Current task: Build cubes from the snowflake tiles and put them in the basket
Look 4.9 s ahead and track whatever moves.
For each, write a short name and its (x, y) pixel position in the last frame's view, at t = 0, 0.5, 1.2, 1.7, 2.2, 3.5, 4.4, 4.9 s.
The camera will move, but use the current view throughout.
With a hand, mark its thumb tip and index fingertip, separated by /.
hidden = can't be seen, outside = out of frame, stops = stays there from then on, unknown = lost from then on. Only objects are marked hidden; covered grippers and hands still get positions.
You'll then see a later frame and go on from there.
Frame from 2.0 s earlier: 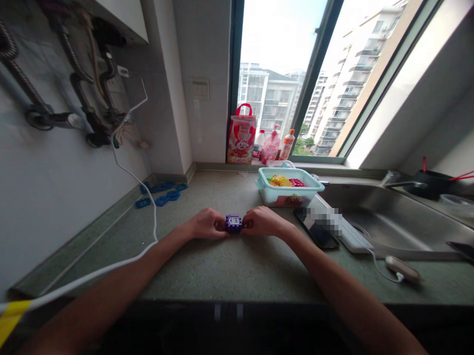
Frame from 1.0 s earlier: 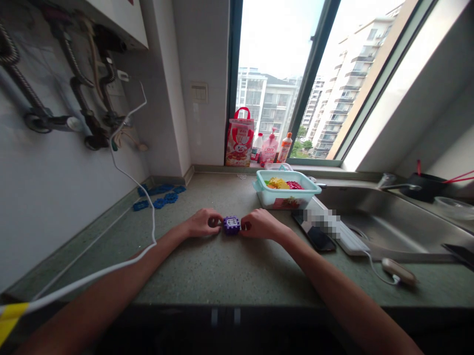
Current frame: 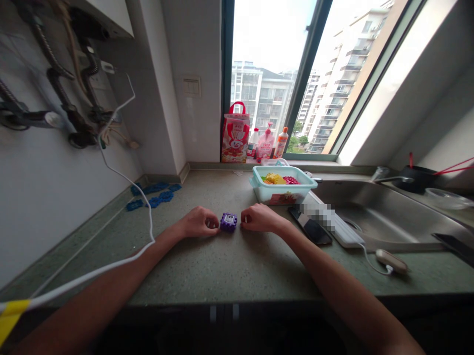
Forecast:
left hand: (217, 231)/(217, 230) (223, 231)/(221, 233) (225, 231)/(221, 233) (225, 231)/(221, 233) (218, 225)/(219, 226) (221, 223)/(227, 216) (223, 227)/(225, 226) (223, 230)/(224, 228)
right hand: (244, 225)/(242, 225) (239, 229)/(243, 228) (240, 228)/(244, 228) (242, 227)/(245, 228) (244, 226)/(243, 225) (240, 230)/(244, 225) (245, 222)/(246, 223) (249, 217)/(243, 217)

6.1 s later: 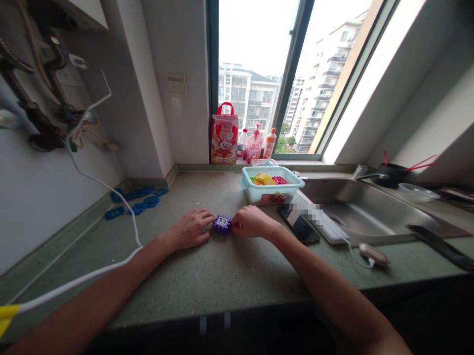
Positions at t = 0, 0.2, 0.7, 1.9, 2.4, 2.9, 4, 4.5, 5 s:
purple snowflake tile cube: (222, 225) (224, 223) (224, 223) (225, 227) (227, 226) (229, 227) (233, 215) (271, 168) (278, 177)
left hand: (210, 232)/(218, 223) (208, 229)/(214, 225) (204, 227)/(217, 221) (207, 233)/(216, 235) (207, 238)/(217, 239) (204, 234)/(214, 236) (196, 222)/(204, 223) stops
right hand: (238, 227)/(238, 230) (239, 227)/(239, 230) (240, 226)/(240, 229) (237, 233)/(240, 235) (245, 228)/(244, 231) (231, 237)/(217, 213) (231, 227)/(221, 211) (267, 173)/(266, 166) (272, 178)/(276, 175)

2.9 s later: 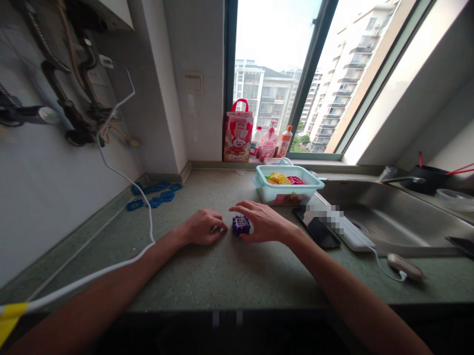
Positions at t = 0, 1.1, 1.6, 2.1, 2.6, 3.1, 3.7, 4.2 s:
purple snowflake tile cube: (241, 225) (246, 214) (286, 167) (293, 177) stops
bunch of blue snowflake tiles: (156, 194) (156, 194) (156, 194) (156, 194) (162, 191) (159, 193) (169, 190) (205, 209)
left hand: (217, 231)/(226, 233) (209, 219)/(216, 220) (209, 218)/(216, 219) (209, 218)/(217, 219) (175, 194)/(168, 181) (161, 193)/(155, 182) (175, 195)/(171, 186) (212, 220)/(213, 205)
right hand: (244, 236)/(230, 211) (244, 225)/(234, 209) (282, 172)/(281, 164) (286, 177)/(291, 174) (268, 187)/(264, 182) (249, 227)/(242, 226) (250, 229)/(242, 231) (247, 228)/(238, 216)

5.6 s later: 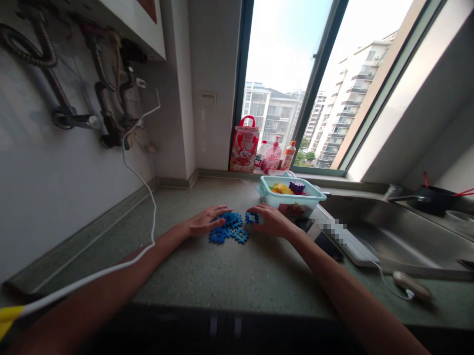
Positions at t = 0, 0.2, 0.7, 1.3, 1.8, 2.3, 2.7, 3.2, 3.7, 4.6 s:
left hand: (225, 222)/(233, 212) (215, 220)/(219, 212) (206, 228)/(210, 217) (205, 224)/(209, 217) (208, 223)/(215, 212) (202, 220)/(210, 210) (213, 227)/(217, 220) (202, 200)/(203, 198) (204, 210)/(202, 207) (207, 219)/(208, 205)
right hand: (255, 225)/(247, 214) (246, 236)/(239, 226) (241, 243)/(242, 229) (247, 239)/(244, 229) (250, 238)/(243, 228) (246, 231)/(242, 219) (237, 231)/(237, 224) (252, 223)/(247, 214) (256, 230)/(253, 224) (255, 232)/(253, 223)

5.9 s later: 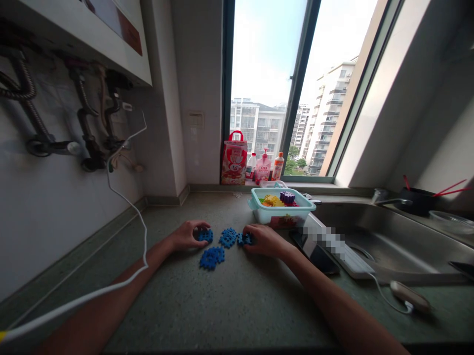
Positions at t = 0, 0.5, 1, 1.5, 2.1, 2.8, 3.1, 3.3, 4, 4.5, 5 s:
left hand: (206, 243)/(210, 230) (206, 246)/(211, 232) (209, 246)/(213, 231) (207, 243)/(210, 230) (209, 246)/(211, 232) (214, 265)/(214, 247) (217, 270)/(220, 251) (216, 269)/(222, 254) (209, 240)/(210, 228) (214, 254)/(219, 228) (225, 267)/(230, 229)
right hand: (247, 247)/(244, 237) (245, 245)/(243, 233) (235, 252)/(228, 245) (240, 254)/(232, 249) (246, 243)/(243, 233) (236, 257)/(232, 244) (232, 260)/(231, 244) (235, 258)/(231, 244) (238, 253)/(232, 238) (236, 249)/(231, 236) (228, 259)/(222, 242)

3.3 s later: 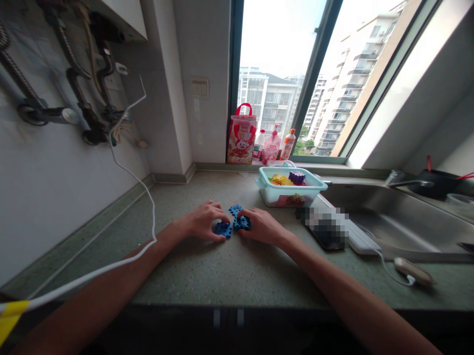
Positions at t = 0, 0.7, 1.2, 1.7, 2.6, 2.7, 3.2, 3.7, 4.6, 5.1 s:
bunch of blue snowflake tiles: (230, 226) (229, 214) (232, 217) (234, 222) stops
single blue snowflake tile: (236, 210) (236, 210) (236, 210) (236, 210) (236, 210) (236, 210) (247, 206) (233, 217) stops
left hand: (224, 240)/(230, 228) (217, 215)/(217, 204) (222, 228)/(226, 204) (232, 239)/(237, 205) (224, 237)/(215, 231) (224, 238)/(218, 225) (230, 238)/(226, 226) (230, 238)/(229, 222) (228, 234)/(220, 231) (228, 230)/(221, 231)
right hand: (242, 232)/(238, 220) (245, 227)/(239, 214) (244, 224)/(238, 212) (235, 232)/(230, 217) (252, 223)/(243, 222) (249, 217)/(239, 206) (245, 212)/(248, 203) (233, 224)/(234, 212) (252, 230)/(244, 233) (251, 230)/(243, 234)

